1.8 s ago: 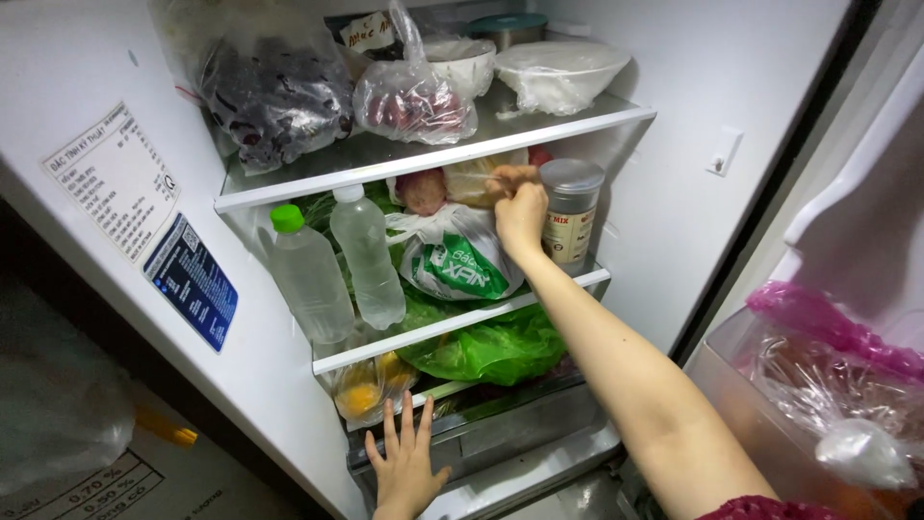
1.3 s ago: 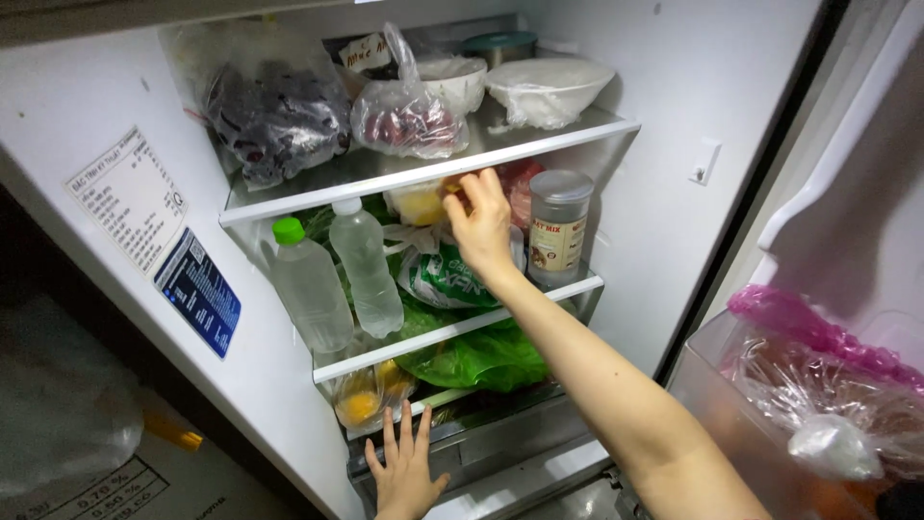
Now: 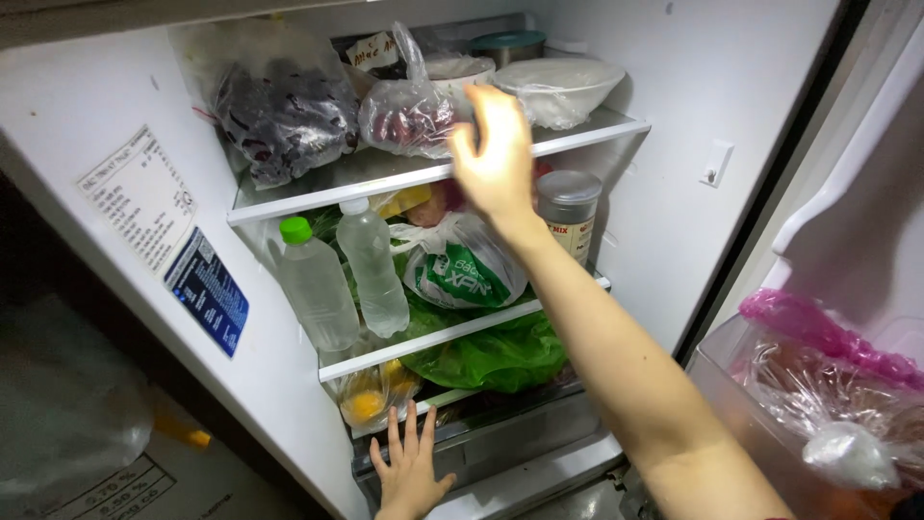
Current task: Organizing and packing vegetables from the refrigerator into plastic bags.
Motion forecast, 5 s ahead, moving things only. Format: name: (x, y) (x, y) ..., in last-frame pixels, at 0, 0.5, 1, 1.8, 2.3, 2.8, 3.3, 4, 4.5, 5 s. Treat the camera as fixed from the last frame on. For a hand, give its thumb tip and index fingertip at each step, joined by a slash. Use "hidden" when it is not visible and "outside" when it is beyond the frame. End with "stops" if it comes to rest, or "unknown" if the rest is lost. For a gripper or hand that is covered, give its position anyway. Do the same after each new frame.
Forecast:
pink plastic bag of food: (541, 173) (541, 173) (541, 173) (510, 190) (450, 190) (454, 218) (447, 505) outside outside outside
left hand: (454, 485)/(429, 409) (435, 200)/(428, 172) (422, 156)/(382, 118) (425, 166)/(389, 123) (420, 162)/(383, 122) (420, 163)/(382, 125) (454, 332)/(395, 260) outside outside outside
right hand: (474, 121)/(479, 94) (420, 155)/(417, 111) (487, 202)/(495, 192) (499, 167)/(499, 170) (452, 214)/(453, 205) (466, 259)/(461, 256) (439, 352)/(432, 359) (456, 441)/(458, 440) outside outside

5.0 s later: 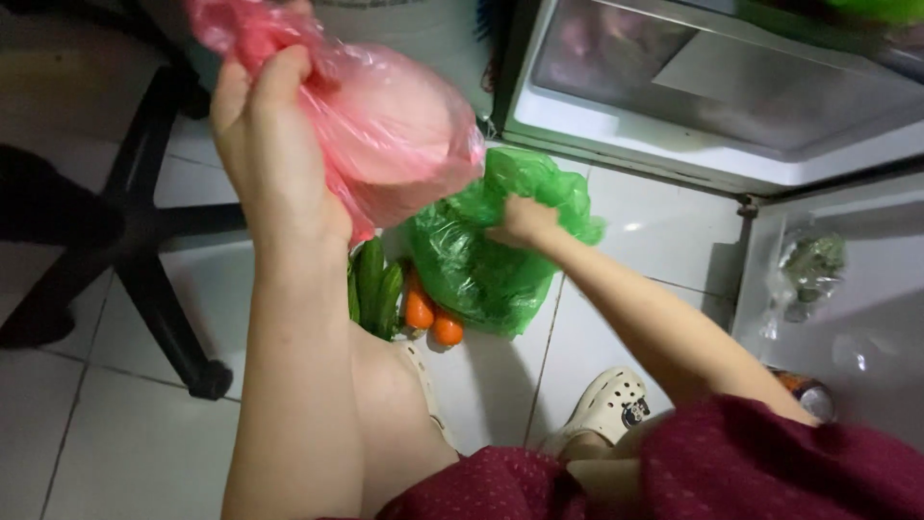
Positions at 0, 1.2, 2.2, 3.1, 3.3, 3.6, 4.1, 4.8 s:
pink plastic bag of food: (378, 127) (321, 183) (375, 203) (415, 200) (432, 193) (445, 195) (445, 188) (450, 181)
green plastic bag of vegetables: (491, 248) (581, 236) stops
orange carrot: (448, 328) (448, 328) (446, 310) (734, 18) (708, 18) (726, 24) outside outside
clear crisper drawer: (707, 79) (707, 79) (707, 79) (707, 79) (745, 79) (767, 79) (784, 81) (800, 56)
left hand: (293, 56)/(287, 9) (198, 68)/(203, 111) (278, 101)/(282, 85) (336, 119)/(346, 89) (364, 112)/(372, 81) (381, 111)/(390, 82) (376, 112)/(385, 79) (378, 109)/(386, 76)
right hand: (479, 236)/(509, 201) (434, 315)/(390, 304) (460, 326)/(435, 323) outside outside (782, 1)/outside outside (750, 31)/(745, 38)

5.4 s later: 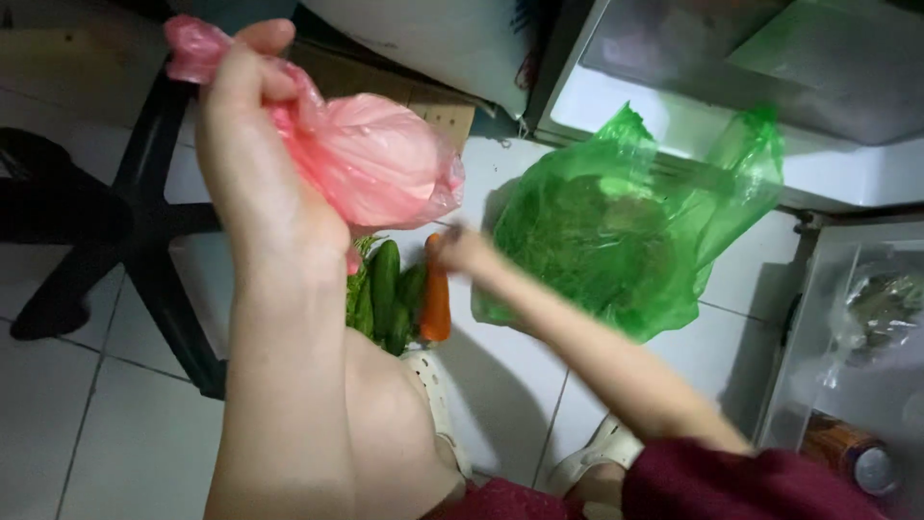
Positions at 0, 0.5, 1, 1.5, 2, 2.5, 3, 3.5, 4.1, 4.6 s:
pink plastic bag of food: (368, 159) (374, 160) (391, 151) (360, 153) (348, 164) (362, 163) (292, 159) (471, 264) (505, 297) (485, 295)
green plastic bag of vegetables: (614, 238) (614, 238) (614, 238) (614, 238) (614, 238) (614, 238) (614, 238) (614, 238) (598, 268) (623, 273)
orange carrot: (436, 293) (470, 267) (605, 217) (559, 313) stops
bunch of cucumbers and herbs: (384, 296) (384, 296) (384, 296) (384, 296) (371, 307) (397, 294) (482, 163) (895, 121) outside (831, 110)
left hand: (276, 81)/(280, 45) (264, 93)/(265, 61) (283, 84)/(271, 72) (246, 69)/(234, 88) (232, 93)/(236, 57) (247, 92)/(254, 56) (215, 111)/(199, 88) (526, 190)/(525, 189) (581, 265)/(554, 244) (538, 206)/(521, 227)
right hand: (448, 242)/(459, 237) (472, 304)/(466, 250) (635, 224)/(639, 214) (545, 178)/(540, 163) (406, 255)/(377, 262) (380, 277)/(369, 256) (513, 229)/(527, 134) (908, 191)/(914, 67) outside (811, 187)/(770, 140)

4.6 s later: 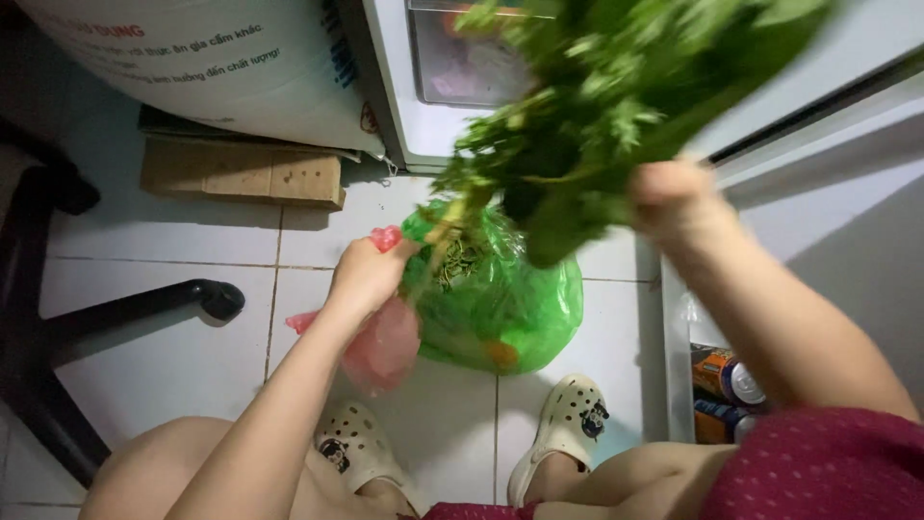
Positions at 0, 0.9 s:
green plastic bag of vegetables: (494, 296) (477, 275)
bunch of cucumbers and herbs: (614, 116) (478, 272)
right hand: (631, 183)/(592, 146) (473, 259)/(472, 274)

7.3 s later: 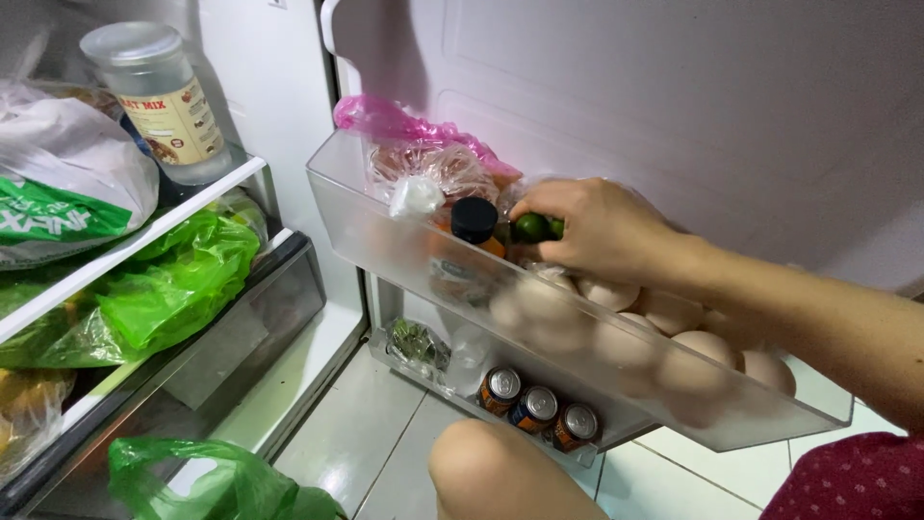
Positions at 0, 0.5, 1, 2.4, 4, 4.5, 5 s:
handful of green limes: (534, 227) (559, 201) (642, 257) hidden hidden hidden hidden
refrigerator door: (635, 188) (635, 188) (635, 188) (635, 188) (635, 188) (635, 188) outside
right hand: (538, 247)/(519, 218) (540, 220)/(527, 202) (597, 239)/(554, 262) (308, 472)/(288, 398) outside unknown

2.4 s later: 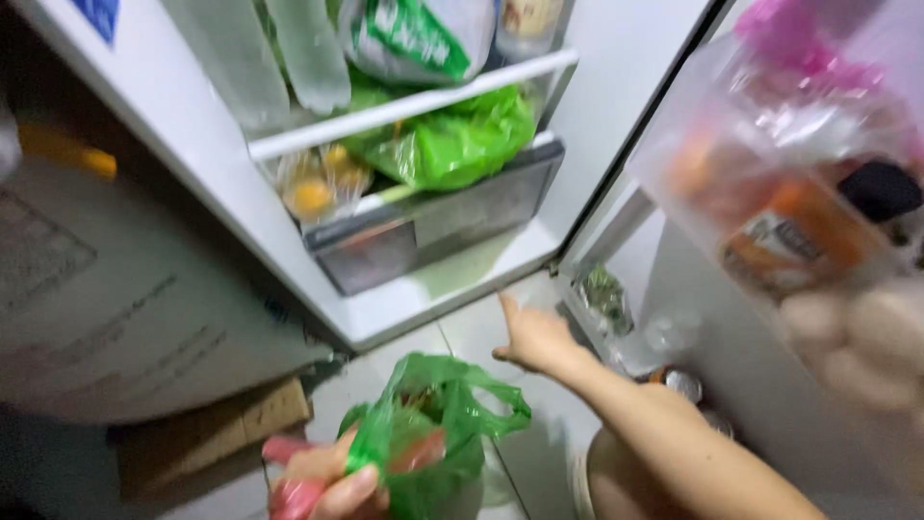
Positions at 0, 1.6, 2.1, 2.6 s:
right hand: (491, 355)/(498, 285) (424, 363)/(426, 351) unknown

